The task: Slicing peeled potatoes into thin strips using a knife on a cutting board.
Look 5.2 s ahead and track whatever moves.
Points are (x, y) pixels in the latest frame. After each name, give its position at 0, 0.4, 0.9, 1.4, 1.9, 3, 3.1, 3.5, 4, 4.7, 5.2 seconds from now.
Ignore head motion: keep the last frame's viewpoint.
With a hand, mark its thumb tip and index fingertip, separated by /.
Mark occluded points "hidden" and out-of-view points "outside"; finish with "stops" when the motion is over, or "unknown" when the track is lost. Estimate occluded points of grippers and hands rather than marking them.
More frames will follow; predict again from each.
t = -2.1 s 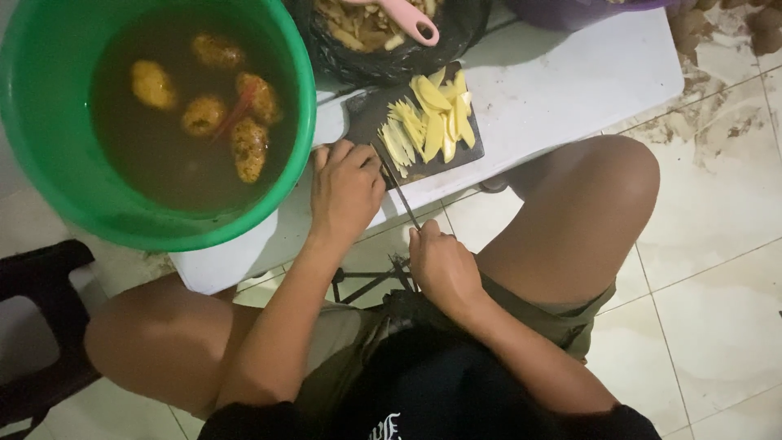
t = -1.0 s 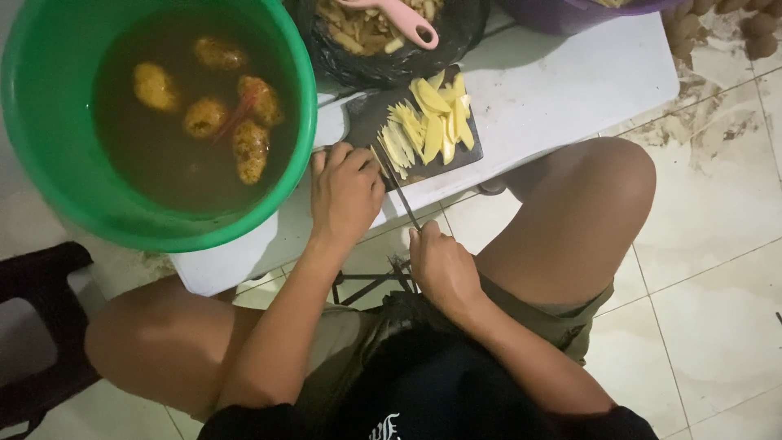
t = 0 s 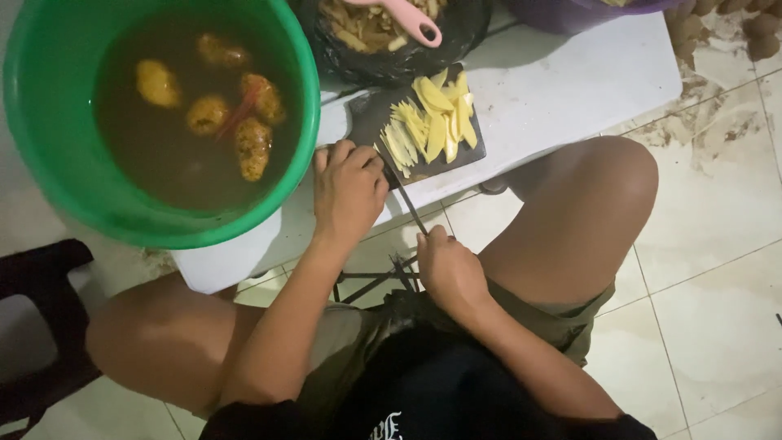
kitchen knife: (413, 211) (415, 209) (407, 208) (403, 199) (409, 196) (424, 201) (425, 200) (447, 186) (439, 191) (433, 195) (477, 174)
pile of thin potato strips: (401, 143) (401, 143) (401, 143) (401, 143) (401, 143) (394, 155) (395, 155) (403, 145) (396, 146) (407, 131) (407, 128)
left hand: (380, 171)/(381, 165) (373, 172)/(377, 171) (372, 172)/(376, 168) (373, 172)/(375, 173) (380, 184)/(377, 170) (396, 136)/(395, 136) (395, 135)/(394, 135) (386, 144)/(383, 141) (368, 136)/(377, 122) (417, 148)/(408, 135) (428, 170)/(421, 155)
right hand: (420, 242)/(434, 255) (423, 238)/(435, 253) (414, 238)/(428, 252) (409, 228)/(423, 240) (415, 216)/(423, 225) (435, 242)/(416, 225) (435, 241)/(417, 225) (449, 233)/(438, 209) (450, 238)/(459, 209) (450, 242)/(455, 216) (481, 217)/(471, 199)

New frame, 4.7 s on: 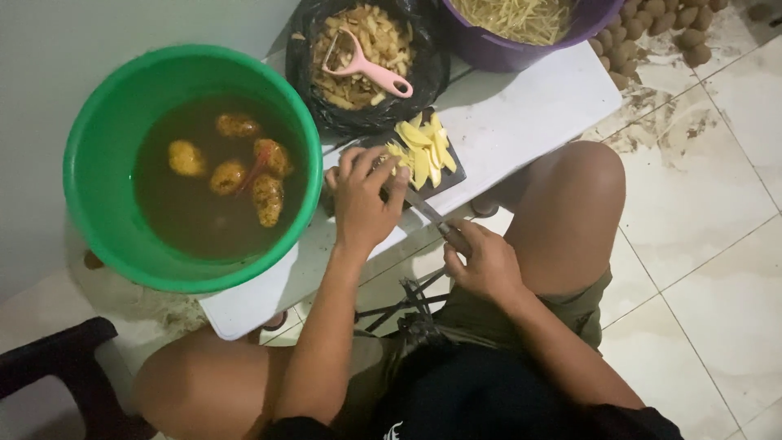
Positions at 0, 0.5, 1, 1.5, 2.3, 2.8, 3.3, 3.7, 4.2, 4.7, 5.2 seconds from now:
kitchen knife: (428, 211) (461, 186) (464, 188) (463, 188) (406, 234) (416, 225) (422, 222) (423, 218) (428, 212) (423, 221) (418, 221)
potato slice: hidden hidden hidden hidden (359, 158) (357, 165) (360, 175) (364, 171) (363, 166) (379, 182) (382, 184)
pile of thin potato strips: (396, 159) (396, 159) (398, 153) (399, 154) (397, 174) (397, 174) (400, 172) stops
left hand: (406, 169)/(398, 162) (420, 191)/(411, 179) (427, 181)/(414, 170) (411, 171)/(410, 171) (353, 168)/(354, 160) (349, 178)/(351, 176) (350, 187)/(354, 187) (354, 183)/(357, 182) (355, 178)/(354, 177) (380, 193)/(369, 179) (384, 197)/(381, 187)
right hand: (449, 250)/(449, 227) (471, 221)/(460, 209) (474, 223)/(464, 214) (476, 224)/(462, 213) (422, 264)/(421, 245) (430, 253)/(433, 236) (433, 254)/(438, 236) (437, 250)/(440, 236) (446, 242)/(445, 241) (438, 245)/(437, 244) (435, 251)/(438, 236)

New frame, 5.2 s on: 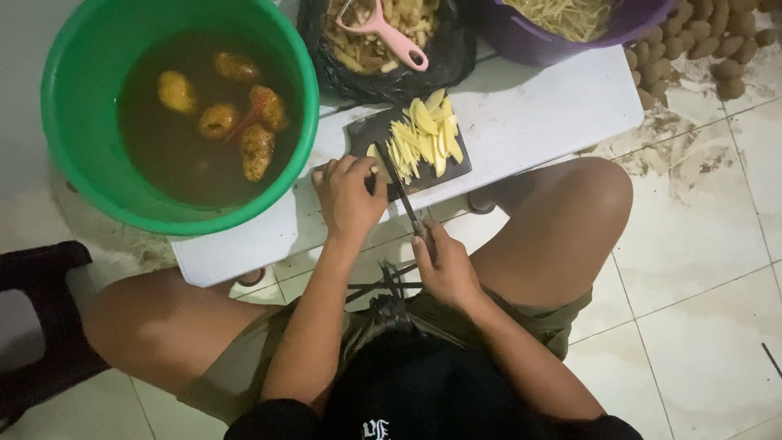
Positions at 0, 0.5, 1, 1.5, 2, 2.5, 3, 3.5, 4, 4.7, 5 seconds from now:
potato slice: (376, 160) (384, 173) stops
left hand: (376, 174)/(375, 163) (375, 174)/(377, 167) (373, 173)/(378, 165) (374, 168)/(379, 163) (362, 184)/(375, 167) (357, 186)/(375, 166) (364, 181)/(375, 165) stops
right hand: (418, 239)/(424, 225) (413, 239)/(422, 224) (410, 240)/(418, 221) (409, 239)/(416, 219) (406, 240)/(411, 226) (407, 240)/(416, 242) (408, 243)/(419, 239) (410, 248)/(425, 245) (409, 250)/(426, 248) (409, 238)/(424, 240) (412, 245)/(426, 240)

